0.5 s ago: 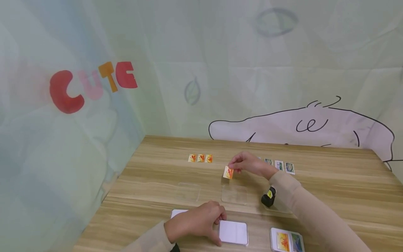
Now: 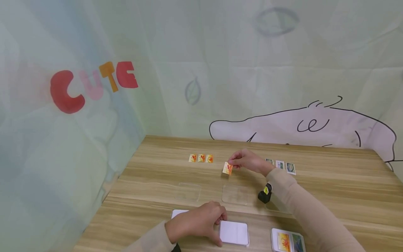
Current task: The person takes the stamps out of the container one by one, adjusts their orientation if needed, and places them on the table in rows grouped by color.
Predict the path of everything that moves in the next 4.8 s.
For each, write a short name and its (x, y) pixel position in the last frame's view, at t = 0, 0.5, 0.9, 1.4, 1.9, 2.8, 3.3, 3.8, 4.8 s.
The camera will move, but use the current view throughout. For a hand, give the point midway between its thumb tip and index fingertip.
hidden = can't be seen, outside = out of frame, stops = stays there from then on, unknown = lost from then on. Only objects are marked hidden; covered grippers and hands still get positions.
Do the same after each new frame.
orange and yellow stamp: (228, 169) (226, 165) (225, 163) (223, 161) (222, 160) (223, 159) (220, 159) stops
right hand: (221, 162) (219, 159) (219, 158) (216, 156) (216, 155) (215, 154) (213, 154) stops

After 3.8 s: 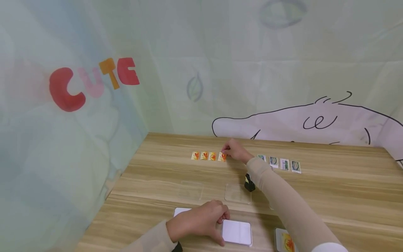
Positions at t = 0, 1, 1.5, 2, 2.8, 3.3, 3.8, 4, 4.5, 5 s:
left hand: (218, 231) (219, 231) (218, 231) (219, 230) (236, 226) (247, 227) (257, 229) (260, 229) (267, 228) (273, 232)
right hand: (215, 152) (213, 153) (213, 151) (213, 152) (220, 157) (232, 163) (249, 172) (256, 175) (269, 185) (284, 198)

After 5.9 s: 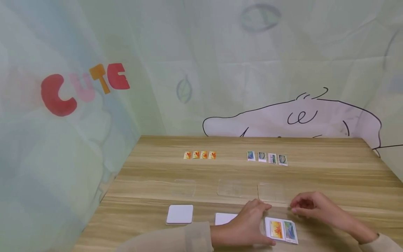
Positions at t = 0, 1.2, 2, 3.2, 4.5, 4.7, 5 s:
right hand: (281, 207) (280, 214) (278, 216) stops

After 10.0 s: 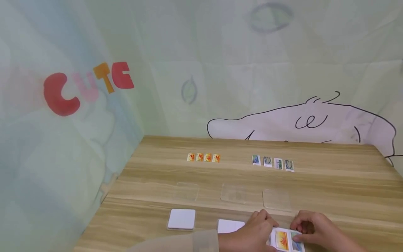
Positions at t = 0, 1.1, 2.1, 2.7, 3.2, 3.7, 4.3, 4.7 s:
blue-green landscape stamp: (297, 242) (297, 242) (299, 241) (299, 240) (300, 239) (301, 237) (305, 231) (307, 226)
right hand: (283, 231) (283, 231) (286, 231) (287, 230) (287, 227) (289, 224) (292, 218) (295, 213)

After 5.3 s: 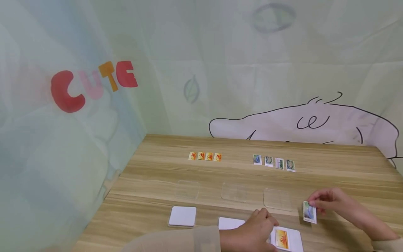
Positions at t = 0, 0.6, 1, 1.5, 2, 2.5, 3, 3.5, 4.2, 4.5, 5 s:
blue-green landscape stamp: (310, 212) (310, 199) (311, 192) (311, 184) (311, 181) (309, 176) (307, 172) (304, 169) stops
right hand: (300, 202) (302, 190) (302, 184) (302, 178) (302, 175) (300, 169) (298, 165) (295, 162) stops

